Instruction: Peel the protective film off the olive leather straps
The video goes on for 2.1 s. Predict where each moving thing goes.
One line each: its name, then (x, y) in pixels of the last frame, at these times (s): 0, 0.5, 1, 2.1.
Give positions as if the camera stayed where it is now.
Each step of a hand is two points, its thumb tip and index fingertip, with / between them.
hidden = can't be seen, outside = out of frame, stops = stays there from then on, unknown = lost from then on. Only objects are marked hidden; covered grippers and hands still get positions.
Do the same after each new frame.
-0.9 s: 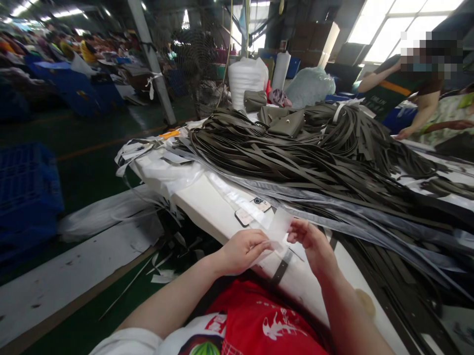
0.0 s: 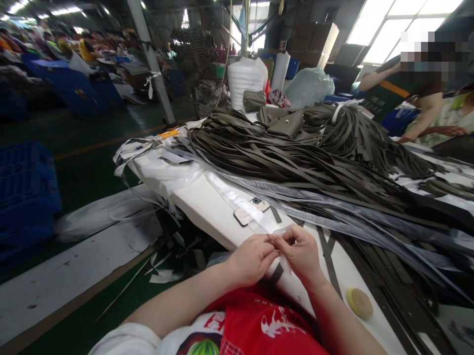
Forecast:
clear plastic film sleeve: (278, 237) (270, 246) (274, 240) (271, 236)
left hand: (278, 254)/(281, 261) (266, 254)/(269, 270) (274, 246)/(277, 260) (269, 245)/(270, 262)
right hand: (274, 234)/(286, 247) (277, 232)/(278, 240) (281, 232)/(278, 231) (281, 233)/(279, 238)

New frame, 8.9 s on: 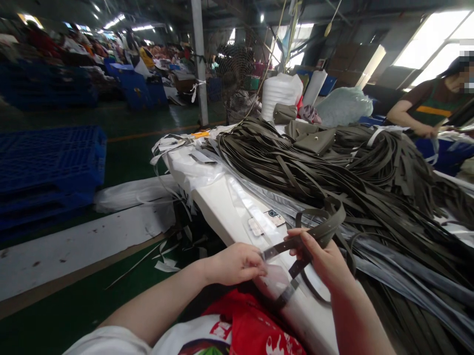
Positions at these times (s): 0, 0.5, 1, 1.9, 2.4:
clear plastic film sleeve: (268, 268) (278, 268) (280, 262) (279, 256) (276, 264)
olive leather strap: (320, 231) (312, 229) (318, 225) (359, 256) (322, 251)
left hand: (265, 274)/(264, 281) (272, 273)/(269, 282) (278, 265)/(277, 273) (274, 262)/(271, 269) (281, 266)/(272, 278)
right hand: (303, 233)/(291, 234) (289, 235)/(277, 236) (307, 225)/(296, 225) (453, 257)/(376, 242) (367, 232)/(323, 233)

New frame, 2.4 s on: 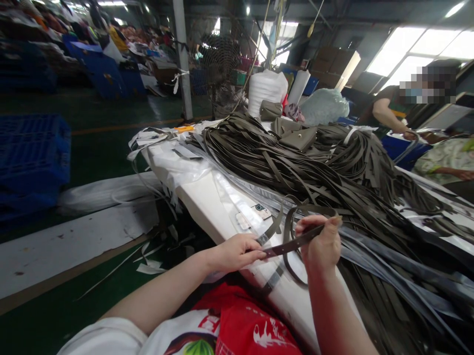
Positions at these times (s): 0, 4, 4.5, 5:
clear plastic film sleeve: (263, 253) hidden hidden (265, 236)
olive leather strap: (304, 238) hidden hidden (292, 221)

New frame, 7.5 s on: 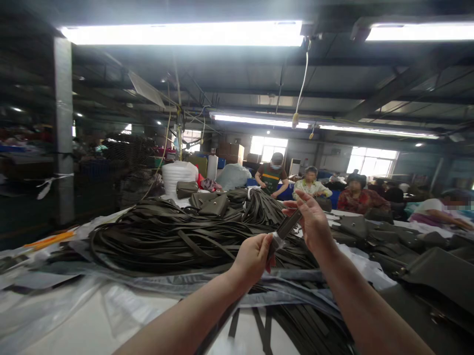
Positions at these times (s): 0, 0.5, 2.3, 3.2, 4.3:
clear plastic film sleeve: (233, 308) (207, 311) (207, 273) (143, 303) (143, 303)
olive leather strap: (270, 248) (213, 300) (207, 273) (143, 303) (143, 303)
left hand: (273, 234)/(272, 258) (267, 221)/(268, 244) (141, 250)/(140, 236) (166, 352)/(167, 326) outside/(181, 333)
right hand: (295, 202)/(291, 196) (277, 204)/(270, 203) (306, 264)/(306, 269) outside outside

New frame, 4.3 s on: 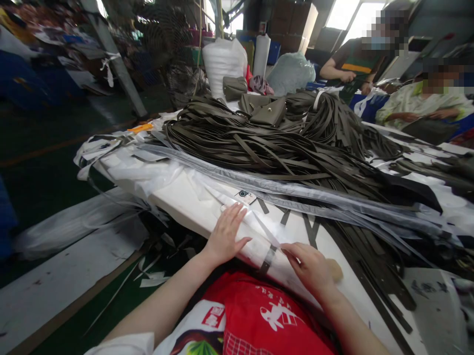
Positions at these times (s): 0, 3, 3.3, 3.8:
clear plastic film sleeve: (261, 229) (11, 300) (147, 248) (156, 238)
left hand: (248, 238)/(248, 214) outside (144, 193)/(155, 194) (145, 221)/(152, 216)
right hand: (288, 252)/(281, 251) (193, 260)/(194, 257) (213, 240)/(215, 242) (227, 241)/(228, 245)

